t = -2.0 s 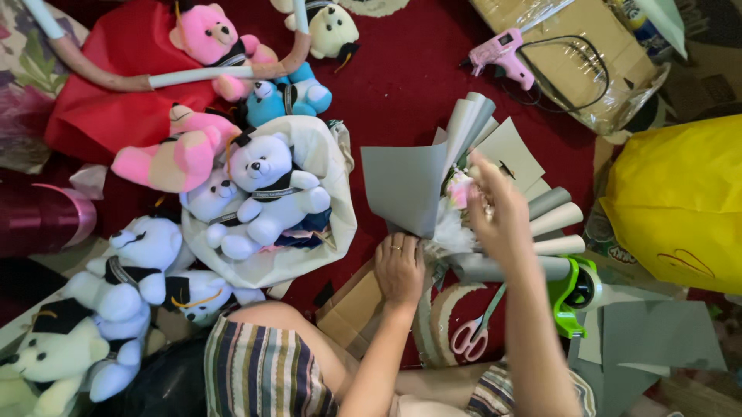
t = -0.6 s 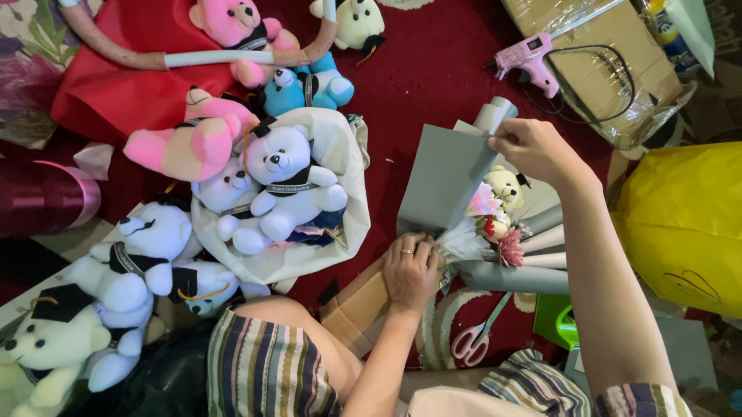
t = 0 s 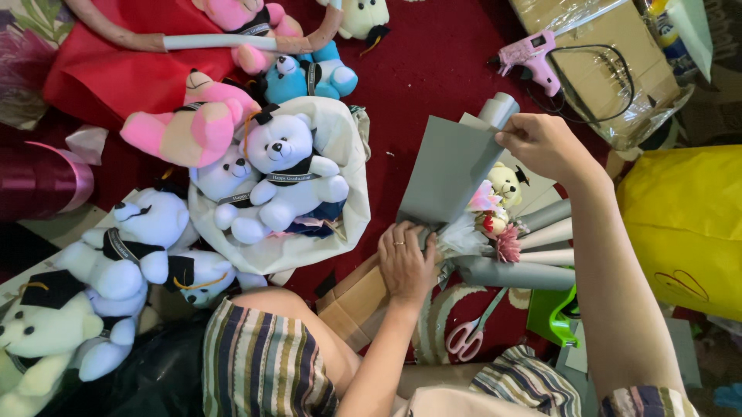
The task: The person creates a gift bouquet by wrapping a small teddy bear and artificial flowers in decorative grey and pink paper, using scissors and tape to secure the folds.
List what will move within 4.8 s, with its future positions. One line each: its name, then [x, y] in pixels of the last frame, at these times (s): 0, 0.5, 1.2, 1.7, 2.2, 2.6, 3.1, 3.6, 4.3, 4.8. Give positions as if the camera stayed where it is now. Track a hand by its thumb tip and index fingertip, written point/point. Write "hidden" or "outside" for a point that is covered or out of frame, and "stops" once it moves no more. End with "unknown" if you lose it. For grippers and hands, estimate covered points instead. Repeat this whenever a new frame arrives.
right hand: [506, 141]/[508, 147] [473, 135]/[481, 132] [441, 118]/[452, 122] [424, 118]/[431, 125] [476, 135]/[480, 128] [481, 133]/[487, 132] [527, 152]/[536, 134] [590, 341]/[591, 333] [599, 351]/[601, 338] [581, 375]/[584, 372]

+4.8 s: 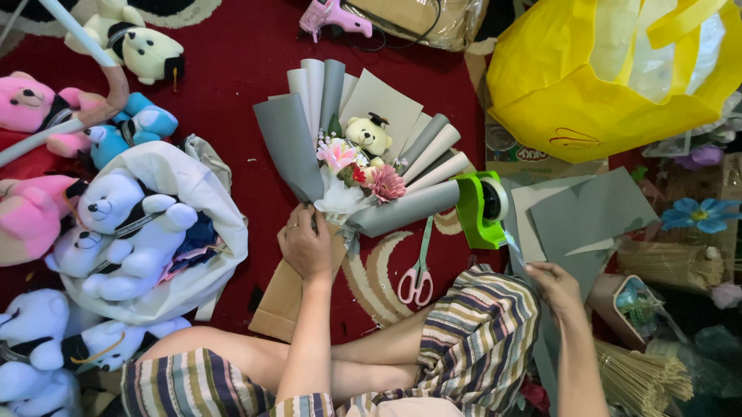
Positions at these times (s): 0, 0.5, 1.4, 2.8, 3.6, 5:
strip of clear tape: [516, 251] [511, 244] [301, 231] [338, 208] [331, 211] [322, 215]
right hand: [523, 266]/[532, 262] [500, 251]/[505, 248] [309, 244]/[294, 220] [347, 210]/[351, 210] [337, 215]/[339, 213] [342, 223]/[335, 226]

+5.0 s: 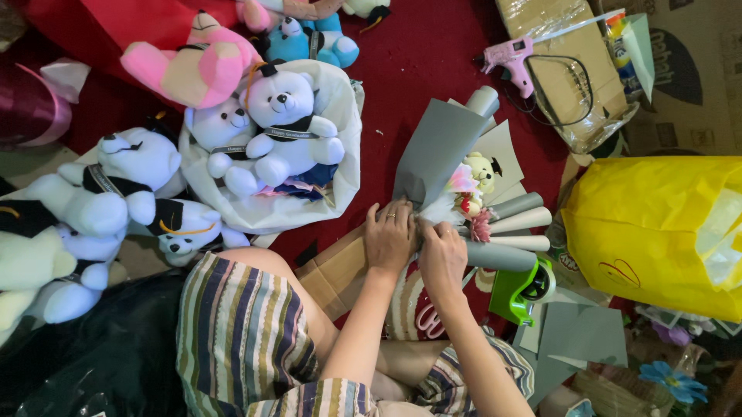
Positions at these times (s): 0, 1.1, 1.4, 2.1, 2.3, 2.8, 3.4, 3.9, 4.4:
teddy bear and flower bouquet: [464, 200] [472, 193] [467, 182] [465, 184] [465, 185] [462, 184] [460, 200] [453, 203] [511, 224]
grey wrapping paper sheet: [435, 151] [436, 138] [440, 132] [444, 135] [446, 139] [447, 139] [434, 151] [425, 152] [464, 157]
left hand: [412, 215]/[410, 207] [414, 215]/[409, 207] [414, 211]/[407, 208] [415, 208]/[408, 207] [415, 210]/[408, 207] [414, 206]/[400, 199] [413, 208]/[399, 200] [409, 211]/[395, 202] [451, 257]/[445, 230]
right hand: [432, 237]/[424, 237] [420, 207]/[396, 190] [404, 195]/[403, 201] [397, 198]/[395, 189] [398, 195]/[396, 190] [399, 182]/[395, 188] [433, 268]/[433, 264] [407, 227]/[423, 236] [460, 276]/[483, 268]

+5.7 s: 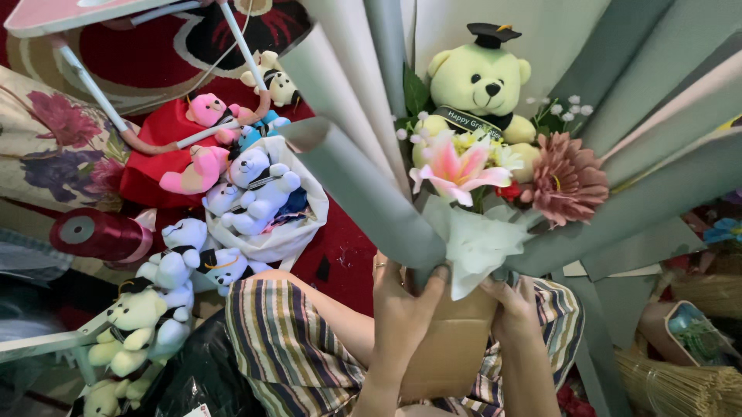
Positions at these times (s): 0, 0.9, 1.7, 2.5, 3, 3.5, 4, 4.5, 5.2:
teddy bear and flower bouquet: [481, 191] [426, 168] [388, 175] stops
grey wrapping paper sheet: [365, 197] [347, 168] [339, 167] stops
long strip of clear tape: hidden hidden hidden [548, 243] [597, 337] [592, 327] [582, 322] [517, 265] [379, 217]
left hand: [443, 270]/[426, 249] [418, 214]/[372, 196] [399, 265]/[380, 237] [403, 282]/[395, 261] [548, 253]/[543, 272] [538, 257]/[540, 269] [530, 266]/[526, 272] [462, 226]/[453, 213] [370, 222]/[336, 209]
right hand: [482, 279]/[483, 246] [436, 233]/[452, 212] [434, 238]/[443, 224] [555, 237]/[557, 227] [634, 386]/[634, 380] [646, 373]/[635, 371] [644, 366]/[633, 367] [571, 307]/[567, 293] [399, 218]/[410, 211]

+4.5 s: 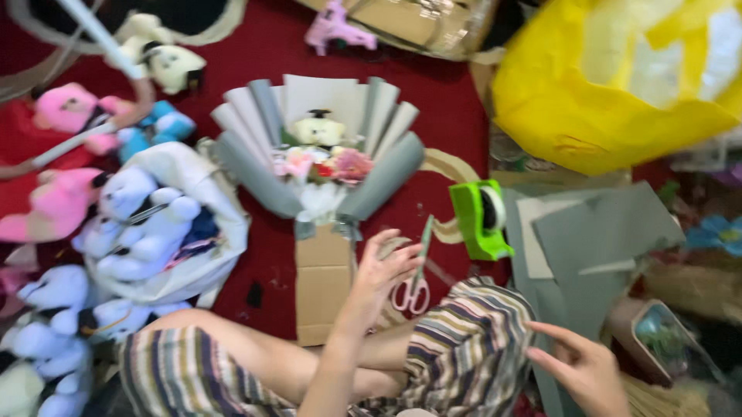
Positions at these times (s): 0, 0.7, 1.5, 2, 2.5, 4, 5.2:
teddy bear and flower bouquet: [321, 180] [321, 180] [326, 177] [331, 175] [327, 178] [348, 181] [385, 217]
grey wrapping paper sheet: [255, 176] [255, 176] [254, 178] [264, 176] [255, 178] [263, 177] [289, 241]
long strip of clear tape: [470, 301] [314, 236] [304, 231] [312, 229] [315, 228] hidden hidden
left hand: [404, 259]/[396, 236] [306, 236]/[266, 223] [290, 227]/[273, 228] [301, 230]/[286, 231] [308, 224]/[268, 228] [306, 228]/[268, 236] [313, 254]/[321, 254]
right hand: [529, 350]/[526, 328] [333, 243]/[346, 233] [314, 225]/[330, 237] [314, 223]/[329, 236] [332, 240]/[337, 220] [380, 227]/[378, 225] [419, 257]/[411, 253]

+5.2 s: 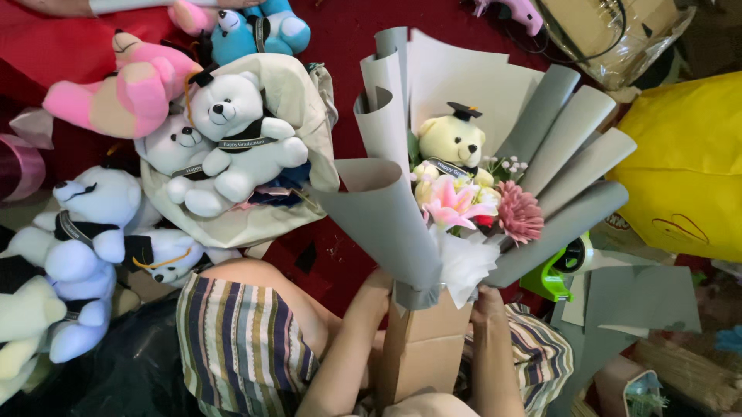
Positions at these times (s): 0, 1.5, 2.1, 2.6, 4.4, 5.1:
teddy bear and flower bouquet: [464, 220] [471, 211] [414, 197] [440, 160] stops
grey wrapping paper sheet: [383, 222] [364, 165] [374, 149] [344, 142] [370, 131] [370, 131]
stack of grey paper sheets: [638, 299] [638, 299] [638, 299] [638, 299] [627, 329] [610, 329]
left hand: [389, 238]/[393, 239] [422, 302]/[407, 262] [406, 308]/[409, 277] [417, 243]/[390, 216] unknown
right hand: [476, 268]/[464, 259] [504, 294]/[497, 277] [431, 284]/[433, 272] [448, 279]/[447, 264] [597, 346]/[608, 350] [636, 337]/[639, 330]

